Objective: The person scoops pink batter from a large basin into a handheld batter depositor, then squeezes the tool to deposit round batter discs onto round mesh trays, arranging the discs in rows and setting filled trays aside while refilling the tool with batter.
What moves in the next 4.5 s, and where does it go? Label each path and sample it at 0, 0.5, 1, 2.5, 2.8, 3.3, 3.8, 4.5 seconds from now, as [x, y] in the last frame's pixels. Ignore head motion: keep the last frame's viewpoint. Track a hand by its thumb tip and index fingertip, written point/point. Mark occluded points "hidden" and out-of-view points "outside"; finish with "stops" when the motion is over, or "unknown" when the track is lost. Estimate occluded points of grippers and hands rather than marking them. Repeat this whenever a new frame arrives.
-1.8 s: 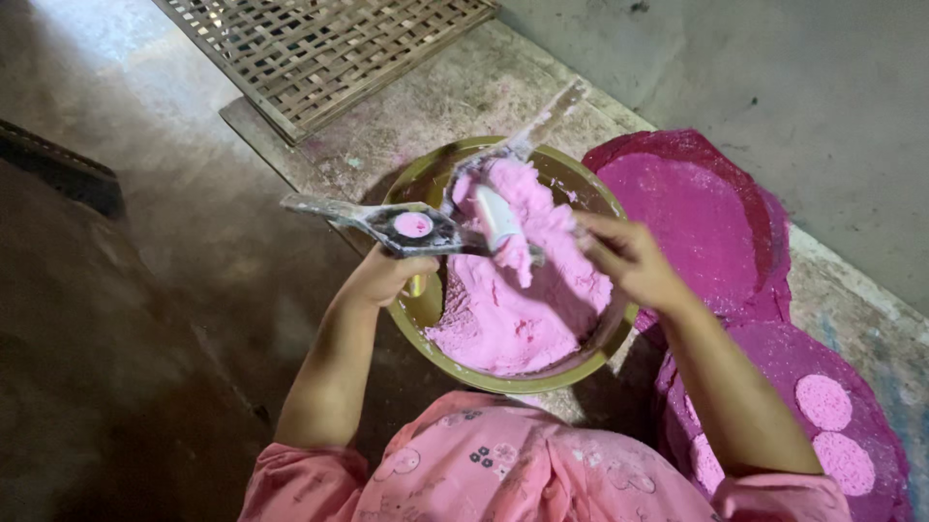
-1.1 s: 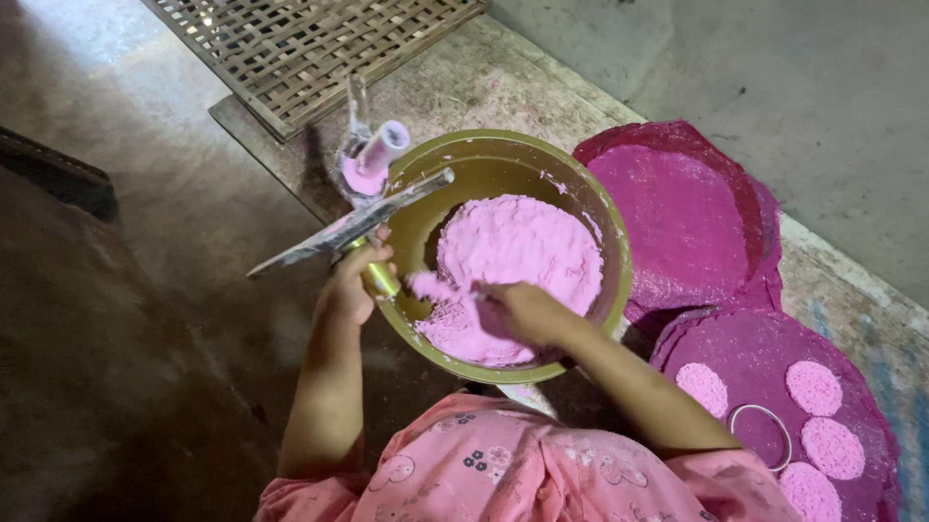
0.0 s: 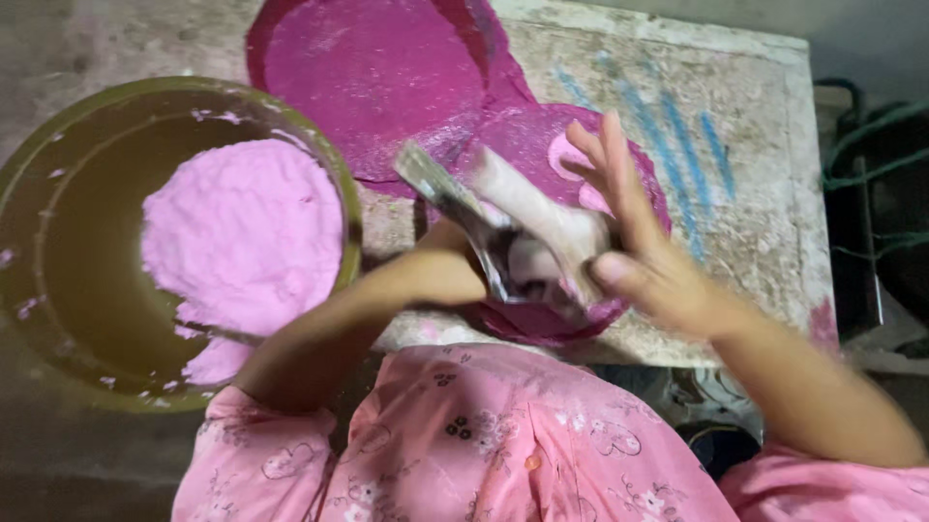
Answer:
handheld batter press with brass nozzle: [534, 254] [613, 244] [557, 218] [564, 189] [646, 200] [743, 260] [721, 241] [674, 236]
thin ring mold: [546, 232] [546, 232] [546, 232] [546, 232] [546, 232] [520, 185] [483, 206] [513, 216]
round magenta mesh sheet with batter discs: [566, 188] [566, 188] [566, 188] [566, 188] [566, 188] [566, 188] [562, 225] [559, 232]
left hand: [541, 279]/[540, 240] [490, 129]/[559, 101] [454, 136]/[471, 140] [469, 96]/[495, 95] [531, 249]/[533, 174] [523, 223]/[499, 137] [452, 225]/[421, 183] [516, 256]/[495, 178]
right hand: [607, 254]/[598, 141] [692, 254]/[631, 293] [614, 242]/[612, 292] [607, 219]/[594, 221] [694, 275]/[636, 250] [777, 337]/[710, 280] [750, 305]/[679, 272] [713, 290]/[646, 270]

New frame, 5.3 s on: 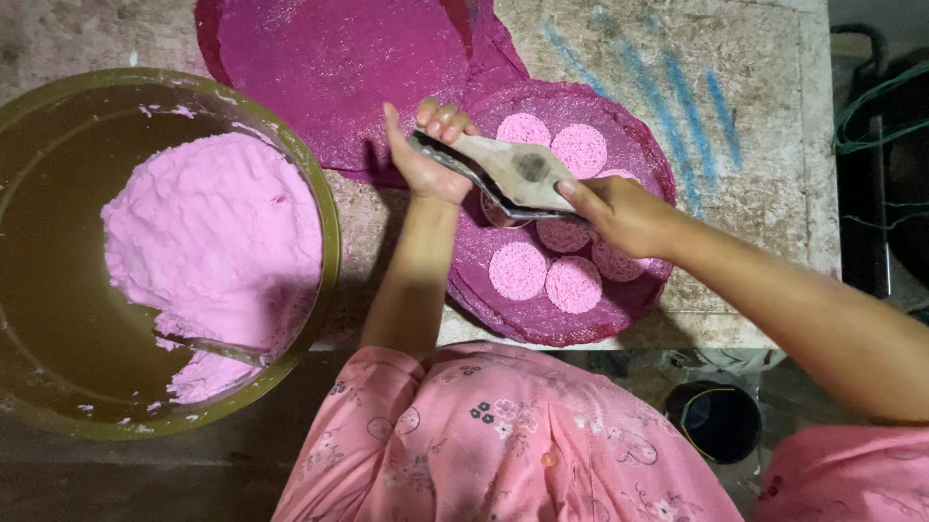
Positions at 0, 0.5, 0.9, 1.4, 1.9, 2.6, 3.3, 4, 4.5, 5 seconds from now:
handheld batter press with brass nozzle: [520, 177] [516, 158] [534, 150] [552, 148] [616, 133] [704, 205] [432, 362] [184, 333] [146, 299] [154, 316]
metal knife: [225, 349] [225, 349] [225, 349] [225, 349] [225, 349] [225, 349] [225, 349] [225, 349] [252, 299] [264, 262]
thin ring mold: [505, 203] [505, 203] [505, 203] [505, 203] [505, 203] [463, 233] [468, 239] stops
left hand: [381, 101]/[420, 124] [380, 69]/[418, 96] [408, 73]/[439, 98] [448, 97]/[496, 103] [483, 200]/[480, 152] [472, 263]/[441, 181] [460, 372]/[462, 342] [219, 364]/[243, 331] [188, 293]/[181, 289] [197, 290]/[143, 278]
right hand: [561, 185]/[574, 211] [556, 173]/[565, 188] [580, 165]/[591, 192] [595, 164]/[597, 186] [650, 169]/[622, 201] [726, 257]/[671, 254] [512, 389]/[512, 306] [391, 237]/[380, 205] [305, 307]/[316, 274] [331, 243]/[294, 221]

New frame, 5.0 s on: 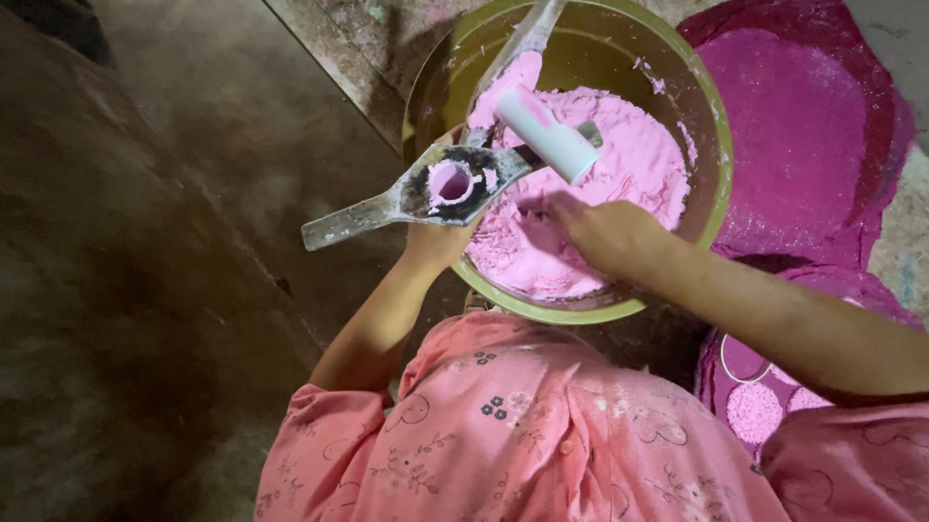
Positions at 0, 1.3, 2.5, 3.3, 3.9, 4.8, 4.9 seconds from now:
handheld batter press with brass nozzle: [453, 180] [478, 151] [524, 174] [484, 163] [480, 172] [477, 121] [462, 108]
metal knife: [534, 212] [589, 181] hidden [598, 195] [581, 175] [511, 122] [513, 182]
left hand: [494, 191]/[478, 151] [512, 169]/[512, 132] [541, 197]/[542, 140] [509, 184]/[509, 125] [498, 172]/[501, 107] [492, 118]/[471, 80] [493, 129]/[472, 66]
right hand: [572, 239]/[562, 199] [657, 218]/[664, 203] [588, 219]/[577, 190] [674, 245]/[667, 221] [686, 229]/[651, 186] [559, 198]/[552, 151] [552, 221]/[543, 183]

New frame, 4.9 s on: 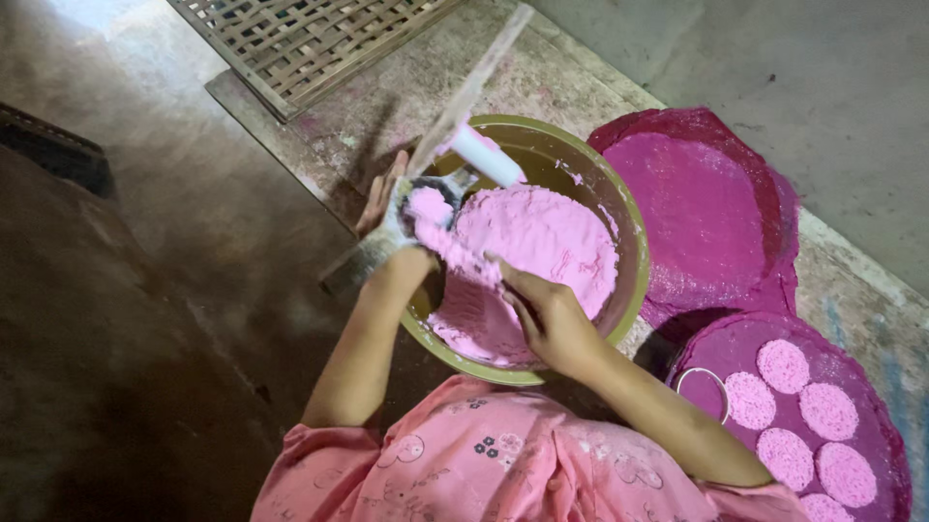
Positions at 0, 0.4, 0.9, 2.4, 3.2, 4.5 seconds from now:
handheld batter press with brass nozzle: [421, 206] [430, 207] [530, 291] [783, 447] [751, 400] [729, 392]
metal knife: [467, 261] [479, 246] hidden [467, 308] stops
left hand: [449, 221]/[426, 173] [442, 206]/[416, 158] [532, 331]/[552, 303] [694, 319]/[736, 308] [670, 272]/[691, 278] [679, 271]/[712, 271]
right hand: [510, 293]/[497, 261] [518, 281]/[507, 248] [662, 252]/[624, 173] [871, 513]/[762, 502] [787, 449]/[765, 493] [771, 473]/[716, 456]

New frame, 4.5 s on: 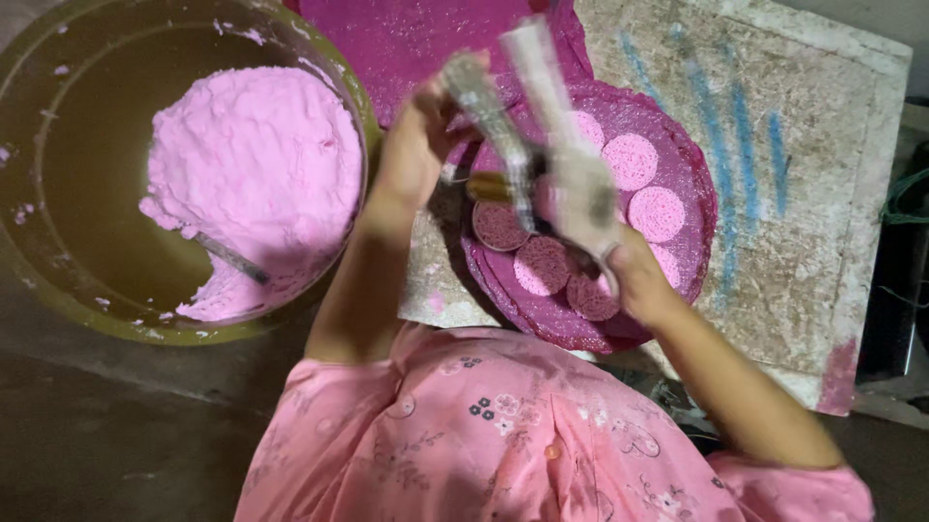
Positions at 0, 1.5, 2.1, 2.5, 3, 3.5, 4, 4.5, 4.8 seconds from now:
handheld batter press with brass nozzle: [555, 186] [768, 316] [768, 316] [768, 316] [768, 316] [768, 316] [768, 316] [761, 312] [824, 298]
thin ring mold: [501, 222] [501, 222] [501, 222] [501, 222] [501, 222] [501, 222] [501, 222] [501, 222] [464, 224]
round magenta mesh sheet with batter discs: [592, 220] [569, 218] [569, 214] [564, 214] [622, 200] [821, 127] [810, 125] stops
left hand: [436, 89]/[478, 68] [479, 147]/[478, 123] [482, 139]/[464, 123] [474, 145]/[472, 134] [523, 131]/[543, 105] [763, 50]/outside [473, 134]/[466, 92] [394, 278]/[393, 256] [440, 247]/[437, 240]
right hand: [609, 240]/[575, 245] [666, 240]/[684, 227] [672, 217]/[680, 217] [668, 220]/[670, 218] [729, 195]/[727, 189] outside [722, 303]/[796, 271] [721, 340]/[762, 344] [762, 336]/[770, 317]

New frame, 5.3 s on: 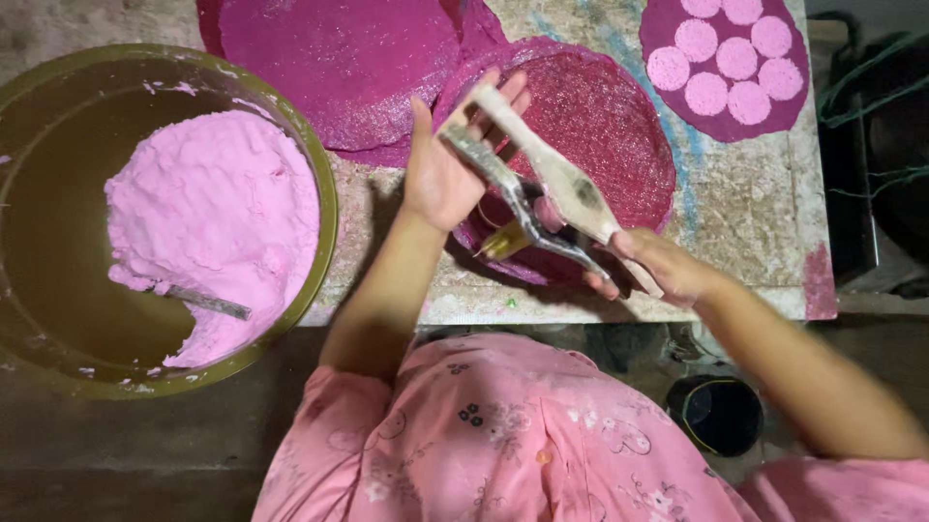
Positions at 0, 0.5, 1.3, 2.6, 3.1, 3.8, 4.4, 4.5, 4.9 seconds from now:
handheld batter press with brass nozzle: [555, 206] [516, 158] [510, 161] [665, 163] [626, 163] [353, 392] [102, 276] [78, 286] [93, 305]
metal knife: [208, 302] [208, 302] [208, 302] [208, 302] [208, 302] [208, 302] [208, 302] [206, 276] hidden
thin ring mold: [462, 210] [508, 206] [508, 206] [504, 202] [515, 134] [505, 128] stops
left hand: [420, 111]/[492, 92] [380, 88]/[420, 106] [380, 84]/[419, 111] [509, 241]/[497, 153] [543, 190]/[555, 89] [368, 344]/[371, 307] [214, 288]/[225, 276] [189, 286]/[187, 277] [192, 311]/[186, 304]
right hand: [621, 233]/[590, 264] [569, 164]/[589, 216] [553, 178]/[571, 213] [694, 213]/[635, 214] [629, 226]/[610, 219] [485, 334]/[488, 298] [267, 234]/[234, 187] [235, 279]/[245, 253] [293, 200]/[277, 200]

